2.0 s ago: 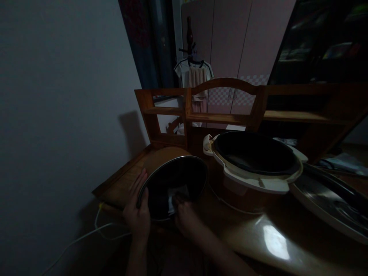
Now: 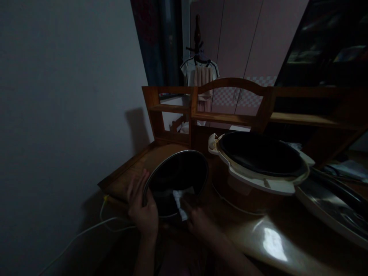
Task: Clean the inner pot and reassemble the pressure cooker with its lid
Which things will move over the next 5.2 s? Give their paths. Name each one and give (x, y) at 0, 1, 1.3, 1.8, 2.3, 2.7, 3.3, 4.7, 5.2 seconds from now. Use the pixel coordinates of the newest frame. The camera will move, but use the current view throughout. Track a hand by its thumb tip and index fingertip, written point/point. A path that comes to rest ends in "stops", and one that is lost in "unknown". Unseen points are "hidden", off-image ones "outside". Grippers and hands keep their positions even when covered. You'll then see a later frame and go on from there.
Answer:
black inner pot: (175, 182) (170, 176) (182, 177) (176, 178) (182, 175) (179, 175) (177, 174) stops
white wipe: (182, 201) (178, 204) (176, 206) (187, 194) (183, 193) (179, 196) (180, 194) (177, 199) (182, 208)
left hand: (150, 187)/(148, 173) (154, 188)/(142, 181) (157, 179)/(152, 167) (153, 171)/(157, 155) (162, 163)/(171, 147) (161, 161)/(167, 149) (158, 161)/(164, 147) stops
right hand: (188, 220)/(179, 200) (177, 211)/(169, 199) (184, 217)/(169, 205) (194, 196)/(182, 192) (188, 202)/(175, 195) (189, 212)/(173, 194) (186, 205)/(177, 197) (168, 193)/(170, 192) (174, 203)/(171, 204)

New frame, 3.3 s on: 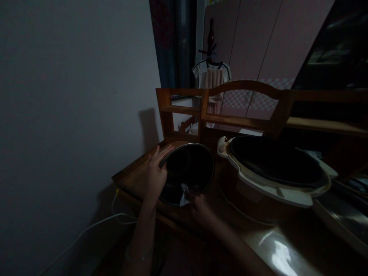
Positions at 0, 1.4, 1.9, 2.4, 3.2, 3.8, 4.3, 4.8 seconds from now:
white wipe: (187, 194) (184, 199) (188, 208) (194, 231) (194, 224) (189, 236) stops
right hand: (193, 206)/(184, 197) (176, 192)/(178, 191) (181, 202)/(178, 203) (176, 213)/(175, 197) (181, 204)/(181, 194) (176, 212)/(175, 194) (178, 210)/(175, 201) (182, 212)/(177, 204)

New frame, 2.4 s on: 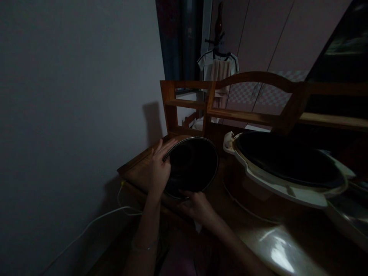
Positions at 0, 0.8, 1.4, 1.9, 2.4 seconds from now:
right hand: (181, 206)/(179, 192) (185, 198)/(185, 188) (180, 206)/(179, 189) (182, 204)/(179, 195) (186, 206)/(181, 198)

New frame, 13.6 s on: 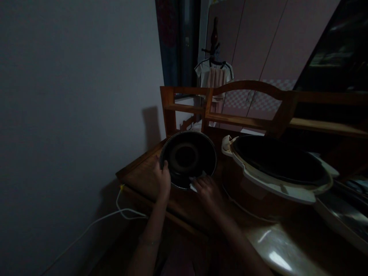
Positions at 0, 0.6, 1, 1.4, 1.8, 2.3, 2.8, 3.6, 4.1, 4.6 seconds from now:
white wipe: (195, 183) (195, 180) (194, 179) (195, 180) (193, 179) (193, 181) (233, 200) (160, 195) hidden hidden
white cable: (118, 212) (118, 212) (118, 212) (109, 210) (106, 214) (100, 223) stops
left hand: (166, 159)/(160, 152) (191, 219)/(195, 204) (179, 216)/(184, 202) (162, 211)/(166, 198) unknown
right hand: (195, 188)/(191, 182) (197, 182)/(192, 180) (196, 183)/(192, 181) (197, 183)/(191, 180) (196, 182)/(190, 179) (194, 184)/(190, 181) (230, 215)/(228, 198) (155, 206)/(157, 192) unknown

